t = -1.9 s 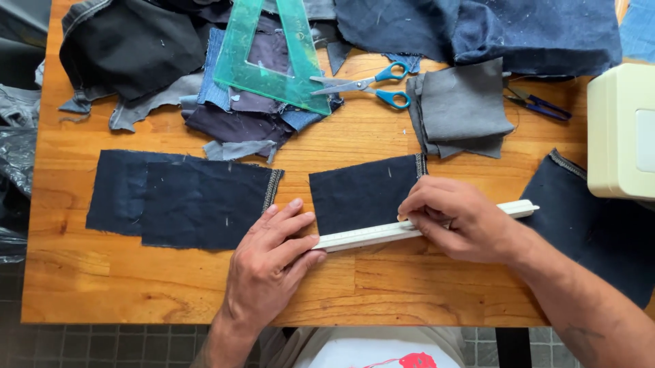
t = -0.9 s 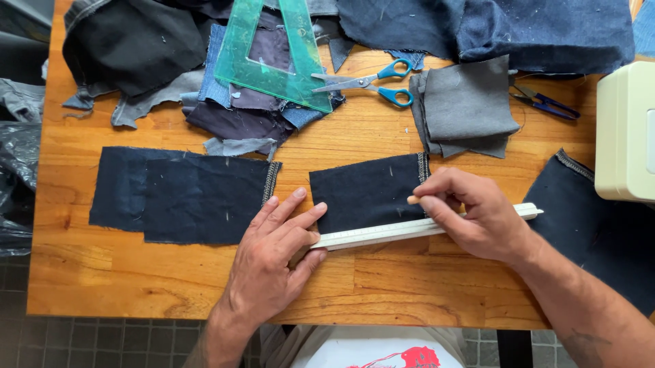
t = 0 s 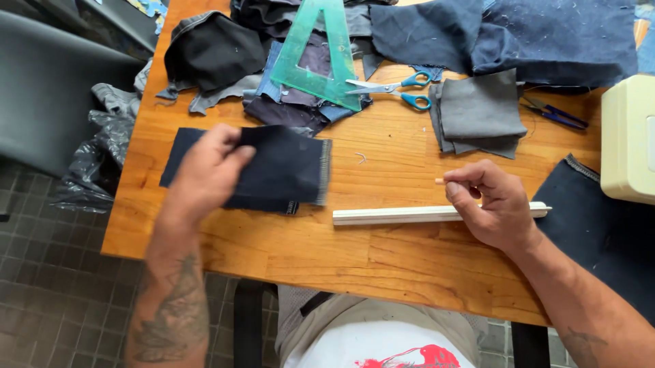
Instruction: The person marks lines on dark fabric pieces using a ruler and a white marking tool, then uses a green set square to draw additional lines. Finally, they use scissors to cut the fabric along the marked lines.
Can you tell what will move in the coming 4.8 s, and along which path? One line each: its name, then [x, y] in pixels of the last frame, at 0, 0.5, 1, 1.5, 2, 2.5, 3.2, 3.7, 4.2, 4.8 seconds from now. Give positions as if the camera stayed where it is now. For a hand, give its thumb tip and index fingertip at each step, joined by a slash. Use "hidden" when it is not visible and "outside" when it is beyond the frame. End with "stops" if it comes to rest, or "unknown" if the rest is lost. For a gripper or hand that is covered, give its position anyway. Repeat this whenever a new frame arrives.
white triangular scale ruler: [440, 214] [500, 210] [500, 215] [433, 187] [419, 186] [457, 184] [442, 177] [440, 176] [435, 170] [438, 169]
small pale chalk stick: [440, 181] [435, 187] [428, 195] [421, 203] [449, 161] [494, 173] [474, 168] [472, 168] [383, 158] [348, 172]
dark navy hemmed fabric piece: [274, 167] [248, 169] stops
dark navy hemmed fabric piece: [573, 210] [573, 210] [560, 211] [400, 135] [354, 167] [379, 199] stops
left hand: [246, 150]/[246, 142] [477, 179]/[482, 160] [557, 153]/[537, 154] [358, 152]/[349, 141] [323, 201]/[330, 181] [332, 228]/[369, 213] [343, 188]/[342, 175] [343, 184]/[342, 173] stops
right hand: [452, 186]/[449, 176] [415, 209]/[426, 199] [423, 253]/[422, 245] [425, 224]/[419, 216] [448, 184]/[441, 172] [495, 188]/[484, 181] [473, 182]/[465, 173] [471, 182]/[462, 174] [398, 165]/[388, 155] [352, 173]/[352, 168]

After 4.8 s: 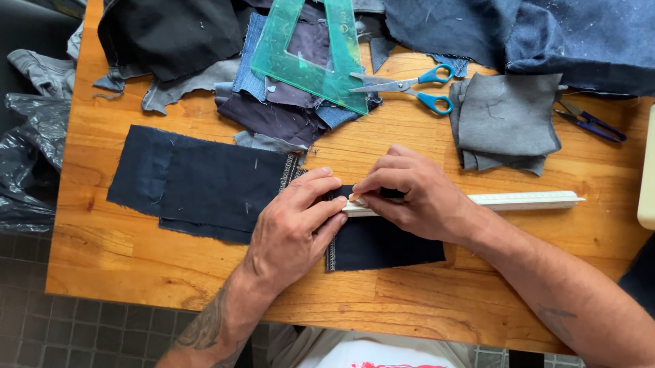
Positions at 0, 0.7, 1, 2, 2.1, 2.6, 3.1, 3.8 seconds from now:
white triangular scale ruler: [467, 203] [455, 211] [463, 232] [473, 270] [472, 269] [474, 271] [471, 273] [482, 278]
small pale chalk stick: [354, 196] [439, 171] [474, 184] [492, 230] [494, 227] [495, 226] [496, 229] [362, 257]
left hand: [347, 211]/[345, 202] [350, 222]/[348, 217] [347, 243]/[348, 238] [358, 270]/[355, 259] [360, 272]/[356, 261] [357, 273]/[353, 265] stops
right hand: [359, 198]/[359, 192] [446, 179]/[446, 165] [481, 199]/[483, 186] [490, 237]/[504, 236] [493, 236]/[504, 233] [497, 238]/[506, 231] [497, 238]/[504, 232] [370, 259]/[365, 255]

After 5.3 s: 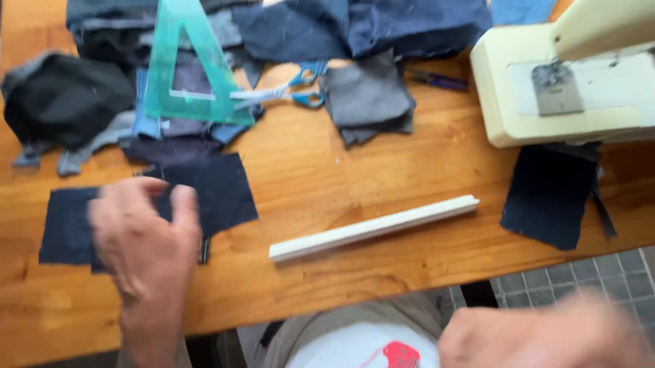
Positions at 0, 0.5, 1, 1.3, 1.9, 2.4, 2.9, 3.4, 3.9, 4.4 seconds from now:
white triangular scale ruler: [374, 227] [374, 227] [374, 227] [374, 227] [385, 216] [460, 208] [490, 184] [502, 171] [409, 177] [381, 179]
small pale chalk stick: hidden hidden hidden [390, 241] [397, 227] [473, 219] [524, 189] [539, 181] [427, 184] [402, 189]
dark navy hemmed fabric piece: [549, 196] [549, 196] [547, 166] [395, 148] [289, 156] [321, 210] [336, 224] [334, 213] [344, 208] [344, 208]
left hand: [183, 191]/[161, 187] [514, 224]/[514, 218] [528, 184]/[526, 187] [339, 140]/[338, 144] [281, 197]/[290, 199] [323, 238]/[329, 214] [331, 210]/[305, 186] [330, 203]/[320, 187] [359, 231]/[342, 232] [284, 197]/[279, 189]

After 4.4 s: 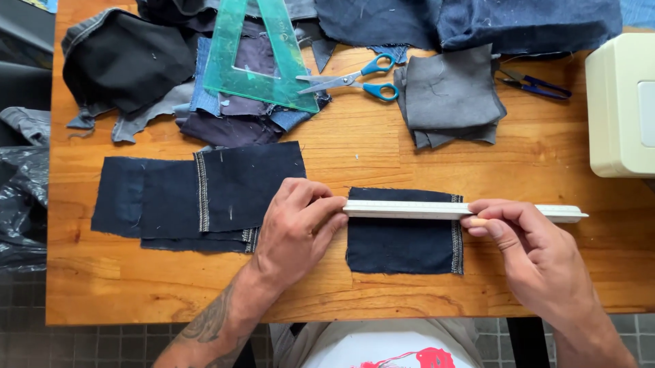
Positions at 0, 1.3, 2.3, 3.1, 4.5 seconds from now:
white triangular scale ruler: [461, 212] [455, 208] [465, 265] [459, 285] [460, 281]
small pale chalk stick: [477, 222] [435, 201] [509, 214] [479, 237] [459, 241]
left hand: [346, 212]/[342, 203] [344, 207]/[344, 198] [345, 259]/[343, 257] [340, 265]/[340, 265] [345, 267]/[342, 270]
right hand: [491, 220]/[478, 218] [442, 196]/[442, 200] [506, 224]/[515, 220] [485, 247]/[488, 246] [474, 253]/[468, 246]

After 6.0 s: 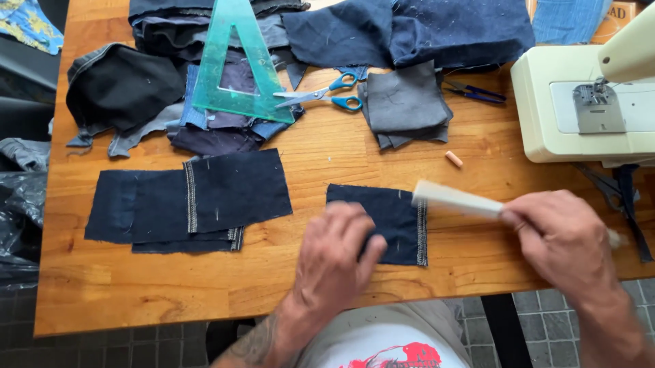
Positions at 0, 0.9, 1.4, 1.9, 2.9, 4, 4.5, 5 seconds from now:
white triangular scale ruler: [509, 213] [459, 184] stops
small pale chalk stick: [453, 158] [453, 158] [453, 158] [465, 183] [408, 233] [343, 195] [337, 195] [422, 229]
green transparent set square: [238, 66] [238, 66] [217, 54] [354, 232] [396, 250] [392, 254] stops
dark navy hemmed fabric piece: [377, 225] [364, 233] stops
left hand: [383, 241]/[371, 225] [247, 129]/[225, 120] [201, 63]/[179, 55] [349, 278]/[343, 261] [391, 278]/[364, 222] [389, 281]/[372, 224] stops
right hand: [506, 217]/[503, 214] [431, 178]/[433, 163] [455, 150]/[460, 136] [447, 176]/[447, 171] [413, 239]/[415, 230] [349, 200]/[352, 197] [344, 201]/[347, 201] [427, 237]/[428, 233]

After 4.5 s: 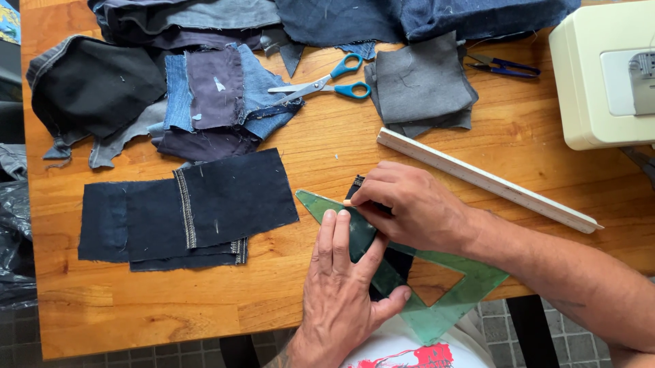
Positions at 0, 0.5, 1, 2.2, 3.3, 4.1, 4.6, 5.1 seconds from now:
small pale chalk stick: [348, 202] [444, 234] [341, 204] [394, 197] [392, 299] [459, 299] [527, 308] [539, 308]
green transparent set square: [409, 264] [410, 265] [412, 267] [413, 273] [419, 254] [442, 257] [479, 258] [497, 265]
dark navy hemmed fabric piece: [235, 198] [235, 198] [235, 198] [235, 198] [235, 198] [269, 232] [365, 259] [357, 240]
dark navy hemmed fabric piece: [379, 240] [379, 240] [379, 240] [379, 240] [301, 106] [294, 113] stops
left hand: [406, 291]/[387, 232] [407, 289]/[387, 230] [406, 290]/[385, 230] [405, 289]/[376, 232] [296, 51]/[288, 41] [285, 203]/[291, 212] [384, 286]/[396, 235] [408, 191]/[411, 169]
right hand: [356, 208]/[359, 208] [449, 243]/[451, 238] [351, 204]/[347, 204] [400, 198]/[392, 193] [405, 297]/[392, 299] [475, 307]/[471, 294] [534, 314]/[540, 304] [548, 315]/[555, 305]

